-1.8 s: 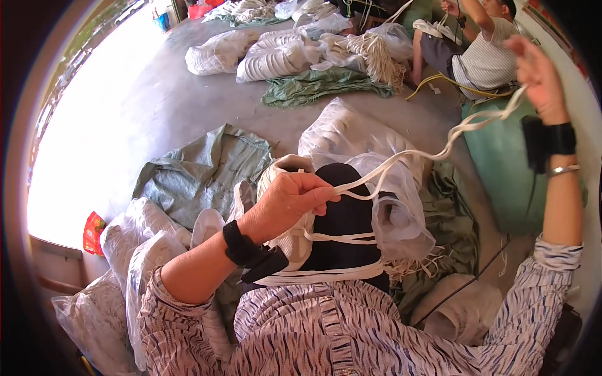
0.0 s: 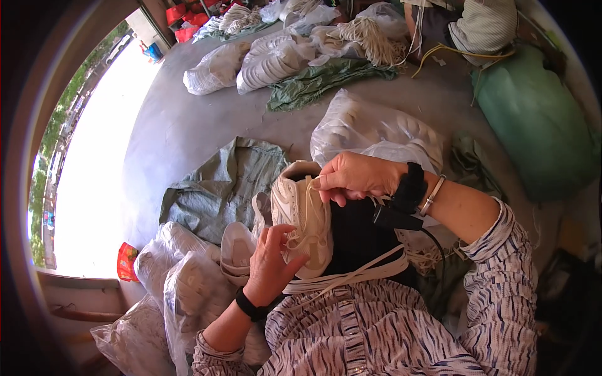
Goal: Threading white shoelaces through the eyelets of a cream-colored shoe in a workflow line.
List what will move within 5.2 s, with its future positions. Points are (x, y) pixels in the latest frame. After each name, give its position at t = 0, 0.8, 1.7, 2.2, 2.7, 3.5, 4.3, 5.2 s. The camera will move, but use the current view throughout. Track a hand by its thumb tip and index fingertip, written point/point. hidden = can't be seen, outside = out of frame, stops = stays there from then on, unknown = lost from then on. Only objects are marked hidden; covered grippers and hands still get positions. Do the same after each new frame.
white shoelace: (309, 207) (322, 235) (306, 176) (327, 200) (335, 211) (282, 226) (308, 237) (310, 235)
left hand: (303, 257)/(290, 230) (309, 263)/(296, 237) (317, 269)/(298, 236) (310, 223)/(312, 216) (285, 217)/(295, 223) (170, 190)/(173, 192) (110, 249)/(114, 250) (281, 232)/(285, 232)
right hand: (313, 187)/(328, 202) (335, 240)/(334, 235) (296, 123)/(327, 145) (322, 217)/(335, 191) (385, 190)/(396, 189) (350, 218)/(360, 210) (517, 182)/(510, 171) (341, 225)/(343, 222)

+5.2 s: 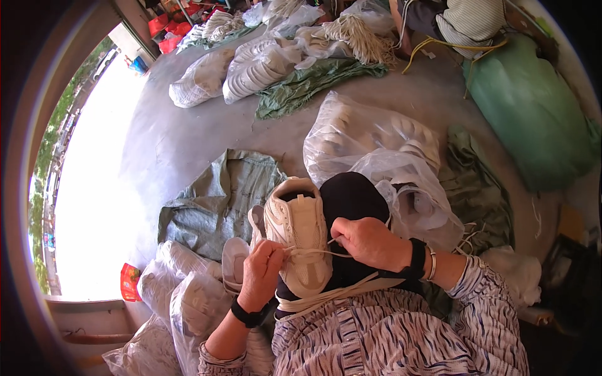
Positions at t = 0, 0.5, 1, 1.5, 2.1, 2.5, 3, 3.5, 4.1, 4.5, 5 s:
white shoelace: (307, 251) (311, 251) (307, 250) (306, 253) (309, 260) (308, 259) (308, 259) (295, 253) (303, 236) (304, 246) (305, 243)
left hand: (277, 250)/(281, 249) (289, 255)/(289, 261) (286, 249)/(290, 255) (295, 246)/(296, 236) (307, 229)/(321, 217) (322, 218)/(325, 212) (323, 237)/(318, 226) (287, 211)/(292, 216) (121, 230)/(123, 222) (211, 229)/(216, 226) (264, 258)/(263, 251)
right hand: (337, 238)/(339, 234) (334, 241)/(340, 239) (329, 246)/(331, 241) (328, 242)/(323, 237) (329, 241)/(320, 233) (339, 243)/(333, 237) (335, 243)/(328, 237) (336, 257)/(327, 247) (518, 140)/(518, 145) (379, 188)/(372, 196) (356, 281)/(353, 274)

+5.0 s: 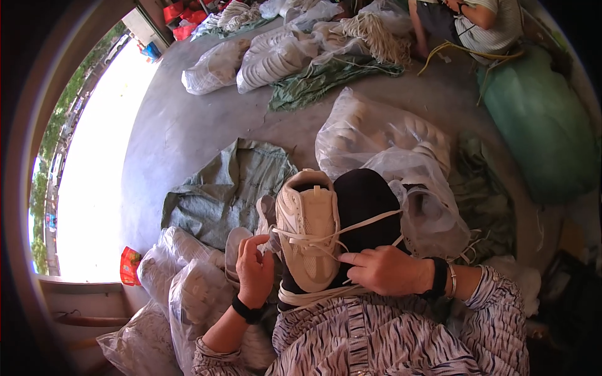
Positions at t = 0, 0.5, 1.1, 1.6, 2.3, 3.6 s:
white shoelace: (313, 240) (322, 241) (322, 237) (312, 240) (303, 234) (327, 243)
left hand: (270, 252)/(271, 245) (286, 251)/(294, 243) (297, 251)/(289, 230) (285, 243)/(278, 241) (212, 205)/(213, 199) (313, 245)/(313, 237)
right hand: (362, 281)/(360, 274) (360, 240)/(358, 233) (397, 202)/(395, 204) (352, 258)/(349, 252) (345, 233)/(340, 228) (342, 233)/(349, 230)

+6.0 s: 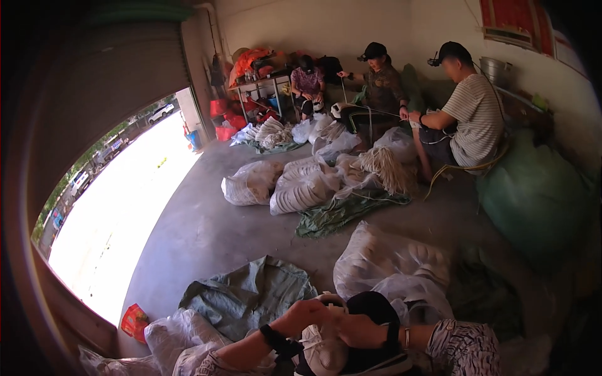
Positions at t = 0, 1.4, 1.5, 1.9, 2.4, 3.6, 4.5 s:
left hand: (327, 322)/(328, 321) (291, 324)/(296, 328) (318, 339)/(317, 339) (315, 336)/(316, 333) (310, 337)/(303, 326) (217, 283)/(219, 282) (301, 327)/(306, 327)
right hand: (338, 329)/(333, 323) (422, 276)/(417, 286) (377, 304)/(376, 311) (387, 294)/(387, 301) (404, 288)/(401, 291) (352, 330)/(348, 328) (385, 306)/(378, 301)

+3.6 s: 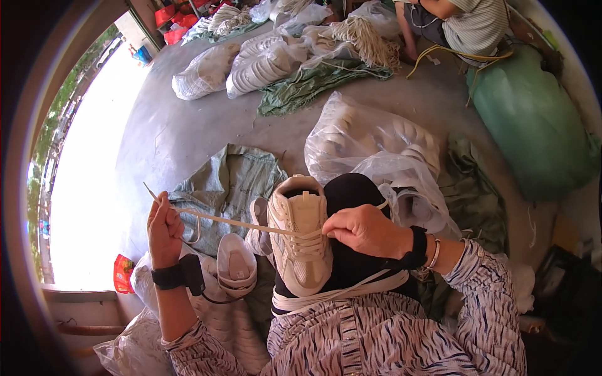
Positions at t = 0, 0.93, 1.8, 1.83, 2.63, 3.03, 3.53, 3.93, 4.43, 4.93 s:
white shoelace: (293, 234) (310, 237) (306, 241) (305, 242) (309, 243) (308, 241) (306, 240) (315, 236) (325, 235) (328, 234)
left hand: (163, 197)/(166, 194) (269, 230)/(276, 229) (282, 242)/(284, 247) (282, 242)/(283, 247) (294, 228)/(296, 216) (300, 233)/(294, 221) (308, 205)/(308, 206) (299, 222)/(298, 218) (288, 226)/(290, 220) (301, 225)/(304, 220)
right hand: (334, 229)/(329, 226) (374, 195)/(365, 187) (333, 233)/(334, 232) (333, 234)/(334, 232) (324, 227)/(320, 223) (320, 230)/(319, 223) (328, 227)/(310, 214) (358, 135)/(352, 142) (351, 200)/(344, 202) (352, 193)/(344, 193)

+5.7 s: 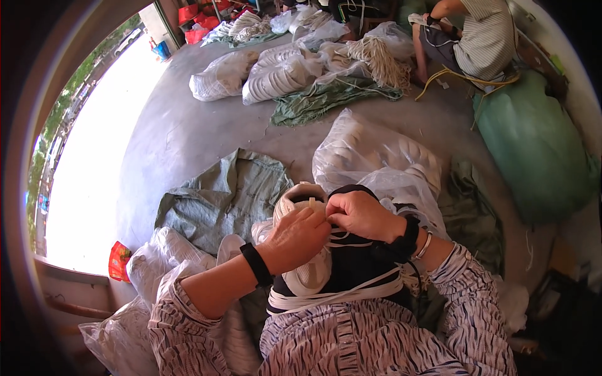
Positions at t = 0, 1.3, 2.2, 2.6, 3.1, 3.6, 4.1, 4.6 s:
white shoelace: (337, 240) (311, 244) (310, 243) (302, 241) (309, 233) (302, 235) (314, 235) (313, 236)
left hand: (318, 239)/(319, 232) (298, 225)/(294, 226) (302, 243)/(298, 253) (254, 203)/(271, 202) (186, 195)/(193, 187) (257, 237)/(259, 231) (290, 248)/(300, 240) (292, 243)/(290, 235)
right hand: (331, 219)/(331, 216) (319, 231)/(323, 228) (327, 247)/(338, 242) (347, 246)/(352, 248) (438, 171)/(436, 192) (407, 187)/(401, 187) (351, 226)/(344, 222) (357, 215)/(357, 216)

